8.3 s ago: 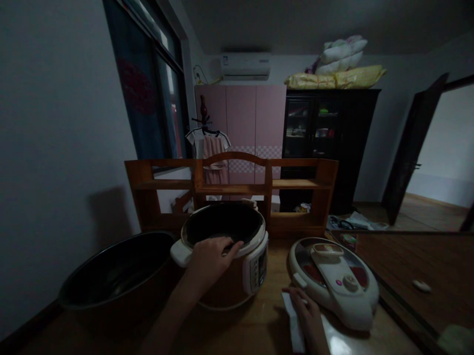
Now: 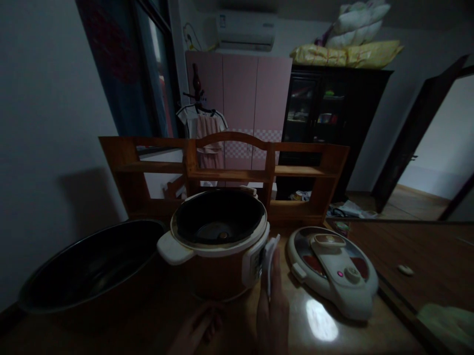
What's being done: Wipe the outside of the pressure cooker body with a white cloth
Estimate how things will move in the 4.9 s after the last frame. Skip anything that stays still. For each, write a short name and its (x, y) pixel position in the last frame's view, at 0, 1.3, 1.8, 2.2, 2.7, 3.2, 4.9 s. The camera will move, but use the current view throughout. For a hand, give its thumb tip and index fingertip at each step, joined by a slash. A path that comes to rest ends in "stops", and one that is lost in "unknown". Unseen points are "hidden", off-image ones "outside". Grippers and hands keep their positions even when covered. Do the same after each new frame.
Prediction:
white cloth: (271, 262) hidden (298, 265) (269, 246) (271, 256) (274, 266) (292, 279)

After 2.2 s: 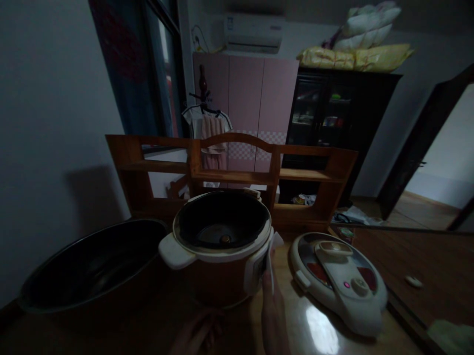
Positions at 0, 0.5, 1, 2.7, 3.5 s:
white cloth: (273, 252) (275, 263) (277, 273) (296, 288) (294, 294)

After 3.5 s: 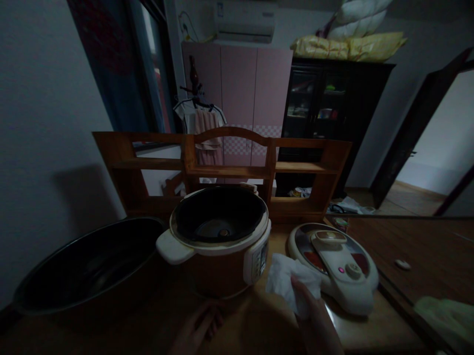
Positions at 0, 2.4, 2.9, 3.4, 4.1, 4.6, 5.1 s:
white cloth: (292, 281) hidden (290, 290) (285, 298) (293, 304) (287, 298) (283, 293)
left hand: (217, 305)/(225, 310) (217, 305)/(224, 309) (213, 306)/(219, 314) (202, 321)/(200, 329) (204, 322)/(202, 332) unknown

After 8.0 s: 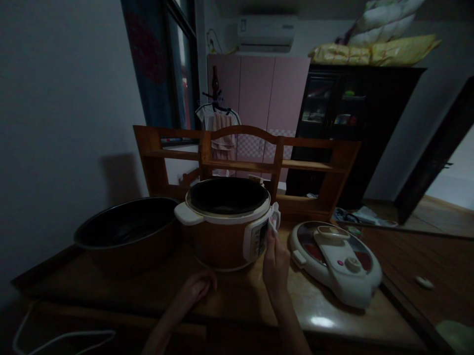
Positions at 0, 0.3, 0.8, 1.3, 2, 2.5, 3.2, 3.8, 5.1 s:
white cloth: (274, 218) (273, 230) (276, 219) (277, 231) (256, 236) (243, 225) (225, 254) (216, 265) (222, 249)
left hand: (208, 286)/(215, 288) (208, 285)/(215, 287) (208, 282)/(215, 286) (209, 281)/(218, 280) (208, 275)/(216, 275) (200, 256)/(185, 246) (202, 258)/(191, 243) stops
right hand: (272, 233)/(267, 222) (272, 244)/(263, 238) (277, 230)/(267, 228) (279, 240)/(270, 238) (253, 263)/(254, 241) (243, 253)/(239, 229) (239, 281)/(226, 262) (229, 285)/(221, 270) (235, 267)/(226, 260)

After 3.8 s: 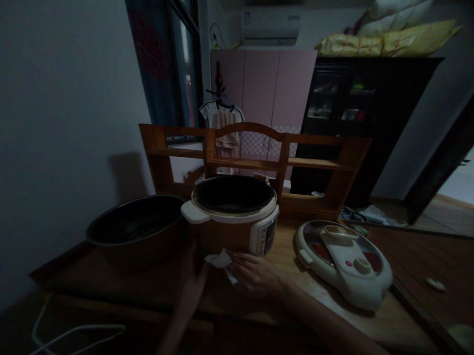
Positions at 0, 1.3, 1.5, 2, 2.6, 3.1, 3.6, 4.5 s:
white cloth: (222, 263) (228, 248) (237, 237) (222, 249) (240, 238) (287, 210) (283, 219) (284, 221)
right hand: (236, 284)/(227, 269) (241, 266)/(232, 259) (252, 254)/(240, 246) (238, 266)/(230, 255) (252, 257)/(242, 249) (287, 230)/(286, 213) (289, 219)/(278, 219) (295, 223)/(282, 224)

